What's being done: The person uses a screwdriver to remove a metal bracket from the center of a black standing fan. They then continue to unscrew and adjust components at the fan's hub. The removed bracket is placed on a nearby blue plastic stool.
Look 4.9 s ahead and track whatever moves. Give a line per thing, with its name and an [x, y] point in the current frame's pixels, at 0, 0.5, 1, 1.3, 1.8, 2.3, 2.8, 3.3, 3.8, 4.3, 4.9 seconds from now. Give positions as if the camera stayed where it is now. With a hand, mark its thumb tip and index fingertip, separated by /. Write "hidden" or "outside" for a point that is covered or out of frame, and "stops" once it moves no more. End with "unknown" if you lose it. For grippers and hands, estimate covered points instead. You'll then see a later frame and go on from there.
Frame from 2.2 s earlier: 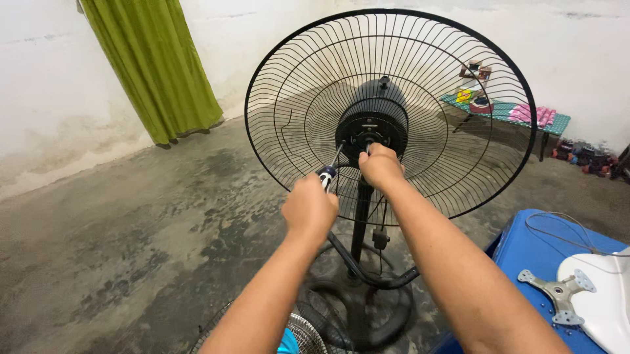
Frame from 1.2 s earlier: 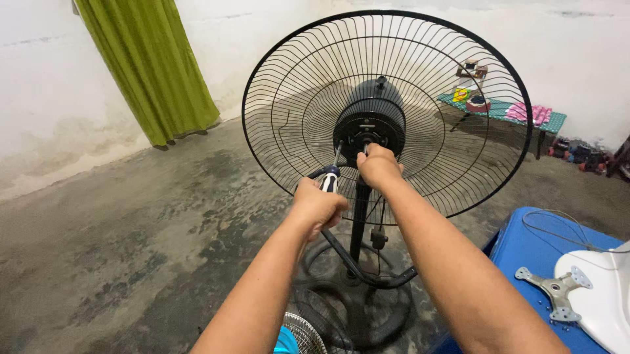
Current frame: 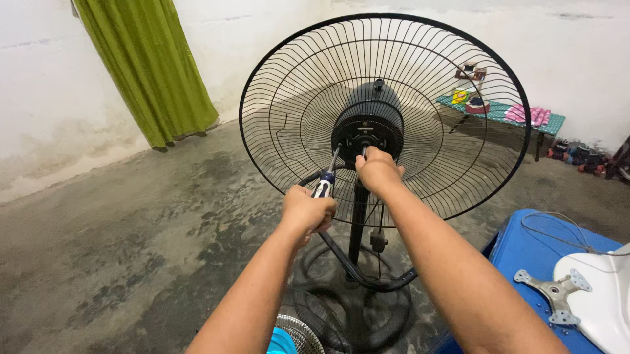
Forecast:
left hand: [334, 203]/[318, 196] [326, 194]/[330, 202] [330, 199]/[321, 202] [324, 191]/[325, 202] [333, 192]/[327, 199] [340, 199]/[332, 204] [328, 185]/[329, 199] [332, 195]/[329, 202] [334, 193]/[327, 201] [337, 193]/[328, 195] [341, 195]/[331, 199]

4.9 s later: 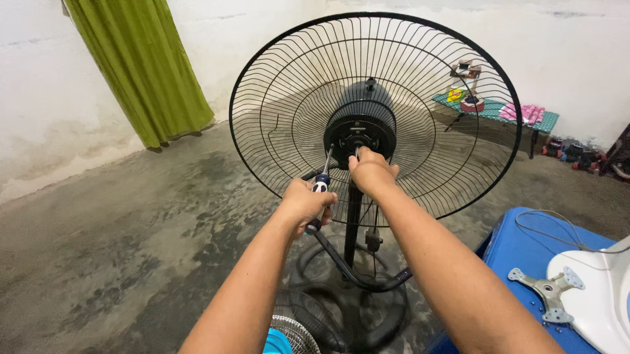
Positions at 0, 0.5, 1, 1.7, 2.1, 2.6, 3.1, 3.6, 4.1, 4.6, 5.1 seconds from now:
blue and white screwdriver: [321, 185] [325, 187] [329, 189] [325, 187] [338, 175] [342, 170] [342, 171] [343, 172] [342, 170] [344, 168] [347, 172]
left hand: [336, 195]/[326, 199] [326, 188]/[328, 196] [331, 191]/[330, 197] [332, 192]/[331, 192] [345, 182]/[342, 182] [348, 180]/[344, 177] [348, 176]/[347, 177] [344, 172]/[347, 179] [352, 181]/[338, 179] [353, 180]/[338, 179] [349, 171]/[352, 180]

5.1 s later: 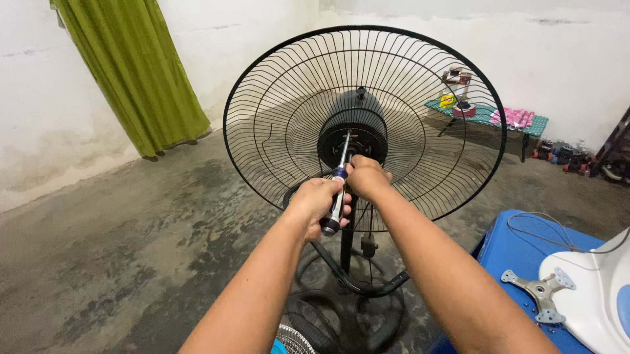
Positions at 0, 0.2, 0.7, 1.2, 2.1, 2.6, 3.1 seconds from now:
left hand: [341, 179]/[343, 188] [342, 177]/[346, 185] [338, 172]/[347, 181] [348, 177]/[348, 186] [355, 182]/[346, 190] [344, 183]/[346, 194] [354, 178]/[347, 190]
right hand: [346, 166]/[350, 171] [345, 166]/[350, 171] [345, 173]/[349, 170] [343, 171]/[349, 171] [343, 175]/[350, 172] [345, 166]/[351, 170] [342, 180]/[350, 172]

